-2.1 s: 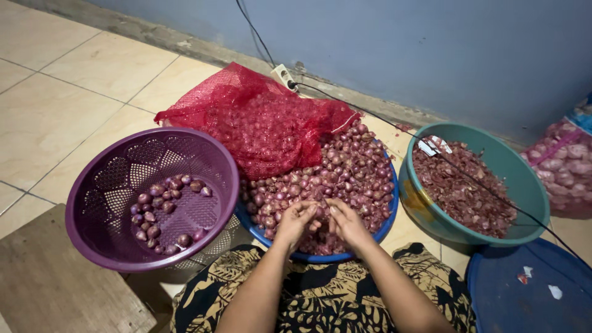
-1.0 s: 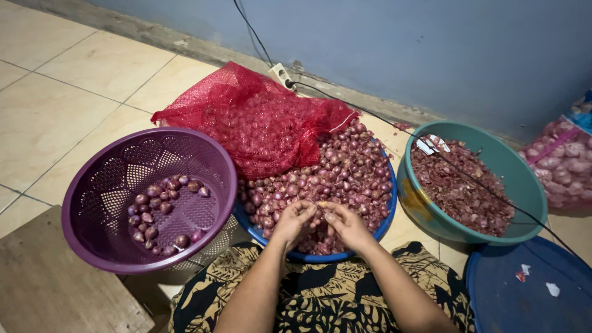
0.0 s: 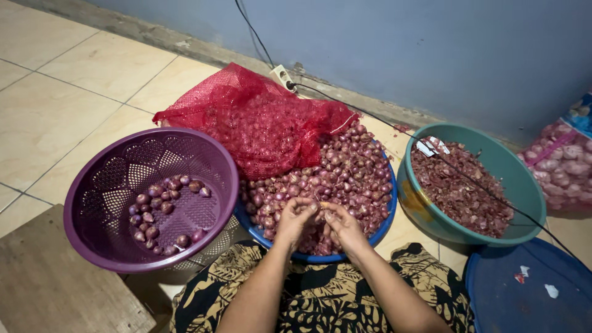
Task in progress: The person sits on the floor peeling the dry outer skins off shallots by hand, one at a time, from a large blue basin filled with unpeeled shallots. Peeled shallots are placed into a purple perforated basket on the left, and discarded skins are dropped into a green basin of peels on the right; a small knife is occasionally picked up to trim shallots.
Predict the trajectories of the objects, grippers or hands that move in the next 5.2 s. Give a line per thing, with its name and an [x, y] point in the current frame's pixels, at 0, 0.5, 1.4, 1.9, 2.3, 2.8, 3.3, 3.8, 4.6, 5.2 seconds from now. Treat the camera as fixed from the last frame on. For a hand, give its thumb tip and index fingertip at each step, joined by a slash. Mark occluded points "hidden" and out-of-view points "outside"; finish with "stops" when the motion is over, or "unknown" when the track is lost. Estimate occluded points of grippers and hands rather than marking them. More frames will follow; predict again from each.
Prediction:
small knife with green handle: [325, 209] [323, 211] [337, 226] [302, 194] [299, 195] [296, 198] [276, 190] [283, 191] [285, 191] [293, 196]
small purple shallot: [317, 212] [320, 223] [242, 228] [194, 230] stops
handful of dry shallot skins: hidden hidden hidden hidden [328, 222] [428, 191] hidden hidden hidden hidden
handful of dry shallot skins: hidden hidden hidden hidden hidden hidden hidden [328, 203] [355, 212] hidden
left hand: [317, 202]/[312, 196] [332, 221]/[326, 214] [326, 216]/[320, 211] [309, 204]/[303, 197] [307, 204]/[295, 193] [304, 209]/[294, 200] [283, 199]/[276, 195] [291, 200]/[284, 201] [293, 199]/[285, 196] [299, 206]/[291, 200]
right hand: [327, 216]/[321, 205] [325, 209]/[320, 208] [325, 210]/[327, 194] [315, 239]/[301, 218] [319, 218]/[320, 212] [428, 180]/[429, 178] [316, 213]/[307, 190] [319, 200]/[315, 196] [351, 206]/[346, 198] [370, 242]/[364, 230]

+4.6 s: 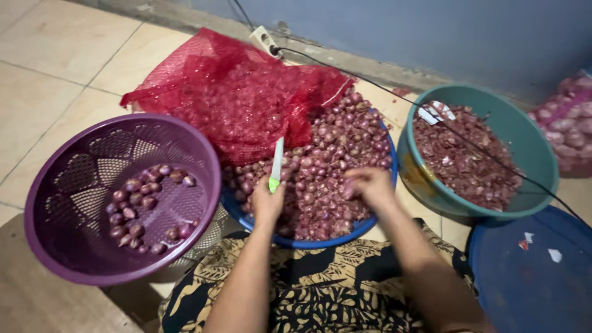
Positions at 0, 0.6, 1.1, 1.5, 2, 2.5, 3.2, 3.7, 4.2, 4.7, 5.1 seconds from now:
small knife with green handle: [277, 169] [286, 175] [292, 172] [293, 173] [289, 175] [285, 173] [275, 169] [282, 169] [298, 177] [316, 190] [355, 218]
handful of dry shallot skins: hidden hidden hidden [311, 222] [360, 188] hidden hidden hidden hidden hidden hidden
left hand: [286, 177]/[278, 175] [293, 184]/[284, 179] [298, 182]/[289, 174] [298, 183]/[289, 178] [296, 186]/[286, 178] [292, 183]/[281, 179] [281, 179]/[273, 178] [289, 179]/[281, 177] [301, 184]/[297, 182] [316, 200]/[313, 193] [314, 218]/[316, 210]
right hand: [349, 181]/[343, 173] [369, 215]/[363, 203] [321, 214]/[323, 225] [307, 231]/[304, 232] [364, 186]/[360, 178] [369, 185]/[364, 174] [287, 206]/[283, 205] [301, 221]/[303, 222] [366, 172]/[365, 168] [329, 189]/[328, 174] [337, 189]/[333, 187]

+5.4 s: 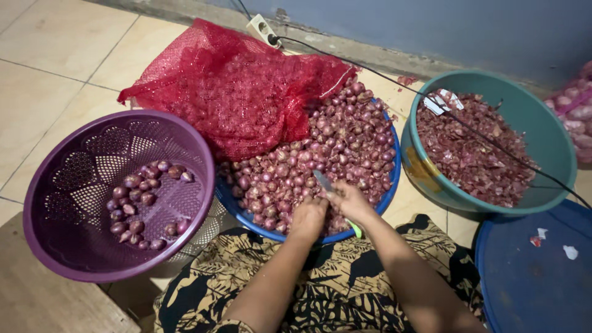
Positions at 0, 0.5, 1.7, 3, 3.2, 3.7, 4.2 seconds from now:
small knife with green handle: [337, 202] [345, 193] hidden hidden hidden hidden hidden
small purple shallot: [313, 203] [317, 190] [304, 191] [301, 194] [300, 194] [301, 198] [307, 193]
left hand: [321, 209]/[325, 203] [320, 189]/[323, 185] [294, 196]/[298, 184] [300, 194]/[294, 185] [300, 194]/[293, 186] [306, 201]/[298, 193] [303, 196]/[298, 188]
right hand: [326, 191]/[325, 190] [330, 193]/[329, 184] [321, 190]/[314, 180] [313, 201]/[309, 184] [313, 201]/[309, 186] [310, 197]/[308, 193] [319, 194]/[310, 183]

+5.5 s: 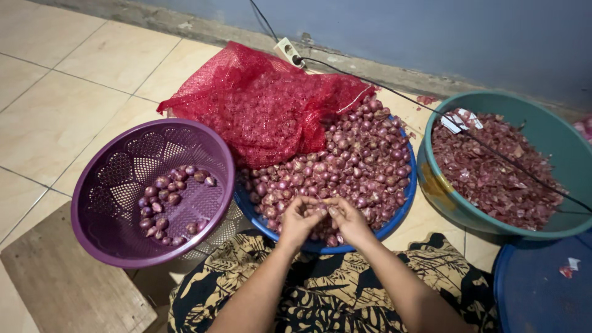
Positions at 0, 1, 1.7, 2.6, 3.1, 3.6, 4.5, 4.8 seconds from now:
small pale purple shallot: hidden hidden [323, 198] [331, 208] [326, 207] [323, 199] stops
left hand: [323, 211]/[316, 200] [317, 208]/[310, 197] [319, 201]/[320, 191] [325, 205]/[330, 202] [321, 202]/[327, 200] [318, 201]/[322, 191] [322, 202]/[320, 195] [327, 210]/[323, 199]
right hand: [330, 208]/[325, 202] [362, 213]/[369, 191] [342, 204]/[336, 195] [338, 199]/[336, 199] [330, 205]/[330, 202] [334, 210]/[331, 190] [331, 207]/[330, 197] [333, 206]/[333, 201]

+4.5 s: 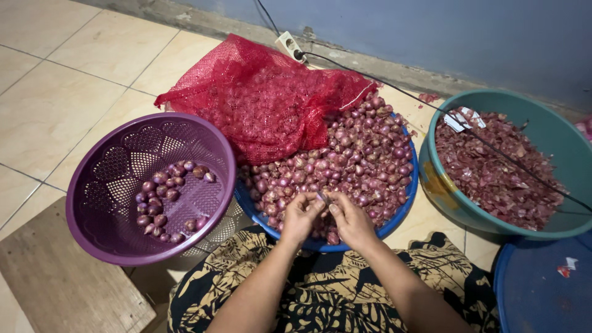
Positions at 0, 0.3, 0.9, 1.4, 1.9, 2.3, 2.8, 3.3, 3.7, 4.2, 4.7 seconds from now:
small pale purple shallot: [322, 199] [323, 201] [312, 194] [317, 198] [321, 202] [324, 204] [322, 199] [323, 203] [298, 192] hidden hidden
left hand: [323, 200]/[321, 193] [328, 208]/[323, 197] [315, 196]/[309, 187] [318, 200]/[311, 188] [326, 205]/[318, 195] [331, 209]/[323, 195] [314, 194]/[319, 192] [328, 204]/[326, 199] [308, 191]/[299, 185] [288, 187]/[278, 177] [317, 215]/[316, 209]
right hand: [332, 206]/[331, 195] [334, 205]/[334, 200] [341, 202]/[336, 190] [333, 207]/[327, 189] [333, 204]/[331, 198] [333, 199]/[334, 198] [334, 205]/[329, 191] [334, 201]/[331, 195] [341, 194]/[341, 195] [330, 237]/[334, 223] [328, 230]/[329, 224]

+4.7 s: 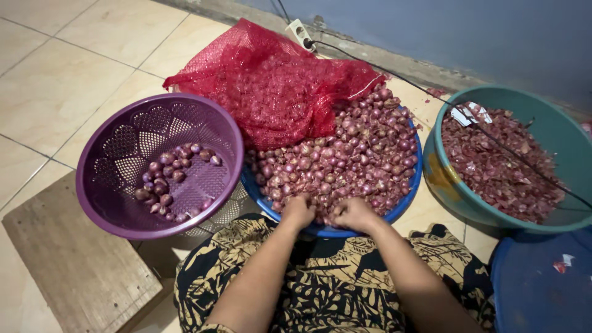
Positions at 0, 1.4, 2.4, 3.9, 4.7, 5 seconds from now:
small knife with green handle: hidden [353, 211] [348, 204] hidden [340, 187] hidden
left hand: [320, 204]/[318, 198] [322, 188]/[321, 178] [321, 186]/[321, 176] [323, 184]/[325, 181] [332, 195]/[329, 182] [329, 192]/[322, 175]
right hand: [330, 219]/[331, 214] [347, 185]/[342, 179] [344, 187]/[332, 183] [335, 194]/[330, 181] [347, 188]/[340, 184] [341, 195]/[333, 182]

